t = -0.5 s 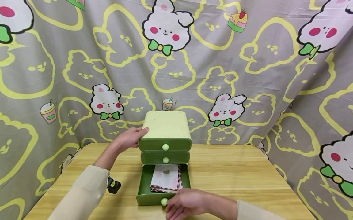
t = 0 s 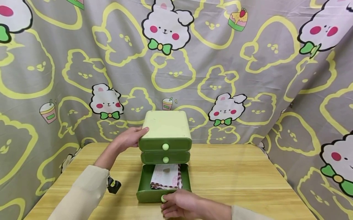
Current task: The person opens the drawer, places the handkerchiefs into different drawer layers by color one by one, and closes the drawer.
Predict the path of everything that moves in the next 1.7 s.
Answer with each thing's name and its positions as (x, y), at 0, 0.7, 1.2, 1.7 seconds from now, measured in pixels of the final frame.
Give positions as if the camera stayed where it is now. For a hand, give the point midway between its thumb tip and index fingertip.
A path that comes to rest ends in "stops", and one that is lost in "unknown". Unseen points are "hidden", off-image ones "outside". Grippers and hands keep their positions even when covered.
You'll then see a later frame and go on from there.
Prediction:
green plastic drawer with round knob: (164, 187) (165, 176) (164, 171) (165, 170)
right hand: (161, 205) (163, 184) (164, 176) (165, 174)

